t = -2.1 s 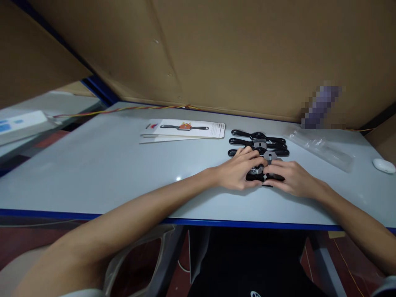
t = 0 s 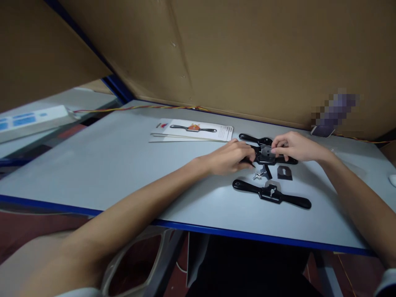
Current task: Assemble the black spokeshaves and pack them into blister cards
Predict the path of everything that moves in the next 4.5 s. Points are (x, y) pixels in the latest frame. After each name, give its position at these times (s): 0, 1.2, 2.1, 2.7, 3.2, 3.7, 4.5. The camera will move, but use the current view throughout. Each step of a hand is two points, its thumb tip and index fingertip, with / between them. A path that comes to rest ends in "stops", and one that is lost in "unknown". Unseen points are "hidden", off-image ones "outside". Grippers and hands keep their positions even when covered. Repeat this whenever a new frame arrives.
black cap iron: (249, 163) (256, 155) (264, 156) stops
silver wing screw: (260, 175) (258, 172) (278, 147) (271, 152) (269, 154) (267, 154) hidden
left hand: (252, 167)/(249, 165) (254, 153)/(247, 153) (262, 159)/(257, 154) (261, 163)/(263, 149) (260, 160)/(261, 151) (259, 157)/(261, 151) (261, 163)/(261, 151)
right hand: (270, 153)/(274, 154) (260, 174)/(256, 173) (278, 150)/(269, 143) (272, 155)/(272, 156) (271, 155)/(268, 158) (269, 158)/(268, 160) (267, 156)/(269, 159)

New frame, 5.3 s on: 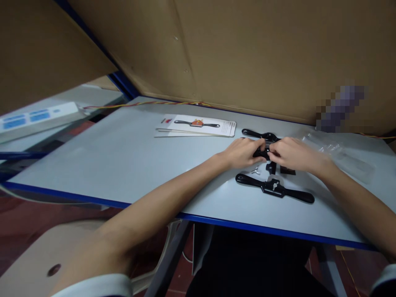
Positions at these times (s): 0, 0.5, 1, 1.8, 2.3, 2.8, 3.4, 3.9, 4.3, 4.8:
right hand: (271, 153)/(278, 162) (269, 151)/(267, 153) (273, 153)/(277, 158) (269, 148)/(274, 155) (271, 147)/(272, 153) (273, 151)/(278, 158) (273, 153)/(276, 154) (274, 150)/(271, 157) stops

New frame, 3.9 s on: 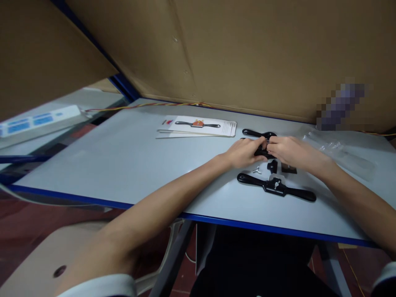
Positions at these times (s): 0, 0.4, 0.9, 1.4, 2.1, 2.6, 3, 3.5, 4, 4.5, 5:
right hand: (275, 150)/(272, 156) (275, 151)/(271, 155) (276, 151)/(270, 156) (272, 150)/(267, 156) (270, 150)/(271, 153) (271, 152)/(276, 158) (274, 152)/(277, 158) (274, 148)/(277, 155) (278, 155)/(282, 157) (277, 153)/(279, 155) (276, 151)/(265, 150)

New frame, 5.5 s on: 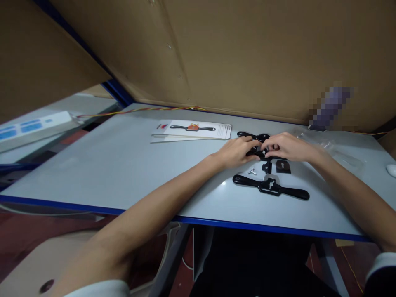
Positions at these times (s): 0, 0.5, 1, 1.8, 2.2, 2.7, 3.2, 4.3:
black spokeshave: (263, 153) (260, 151) (259, 149) (284, 167) (275, 171) (269, 176) stops
slotted steel blade: hidden hidden hidden hidden (261, 146) (261, 146) (262, 147) (248, 131)
black cap iron: (262, 153) (259, 151) hidden hidden hidden (268, 174) stops
silver wing screw: (264, 152) hidden hidden hidden hidden (271, 173) stops
left hand: (257, 157)/(259, 148) (257, 156)/(259, 148) (259, 153)/(260, 137) (267, 166)/(274, 162) (255, 153)/(261, 153) (248, 132)/(246, 136) (259, 149)/(258, 141) (251, 151)/(243, 149)
right hand: (265, 155)/(262, 154) (263, 155)/(269, 155) (262, 154)/(264, 152) (293, 169)/(302, 166) (278, 173)/(289, 171) (284, 168)/(282, 159) (281, 171)/(286, 164) (286, 172)/(287, 162)

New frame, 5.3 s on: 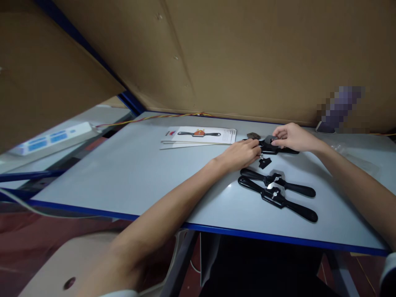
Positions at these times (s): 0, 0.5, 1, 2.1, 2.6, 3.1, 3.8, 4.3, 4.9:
black cap iron: (265, 163) (265, 163) (265, 162) (269, 146) stops
silver wing screw: hidden hidden hidden (262, 140) (270, 146) hidden hidden hidden (270, 141)
left hand: (258, 154)/(256, 155) (252, 146)/(254, 149) (252, 149)/(259, 147) (264, 140)/(263, 139) (263, 149)/(267, 140) (262, 146)/(265, 141) (266, 150)/(265, 141) stops
right hand: (270, 146)/(274, 142) (268, 141)/(274, 138) (268, 166)/(269, 161) (263, 135)/(266, 140) (272, 145)/(274, 149) (271, 144)/(273, 147) stops

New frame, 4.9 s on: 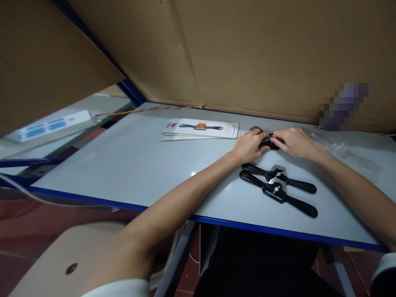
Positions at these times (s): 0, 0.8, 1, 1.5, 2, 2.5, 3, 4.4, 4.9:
right hand: (272, 140)/(276, 146) (272, 141)/(275, 147) (271, 140)/(274, 147) (272, 140)/(274, 142) (274, 146)/(280, 150) (274, 147)/(270, 145) (278, 146)/(270, 145) (274, 143)/(272, 144) (270, 142)/(275, 150)

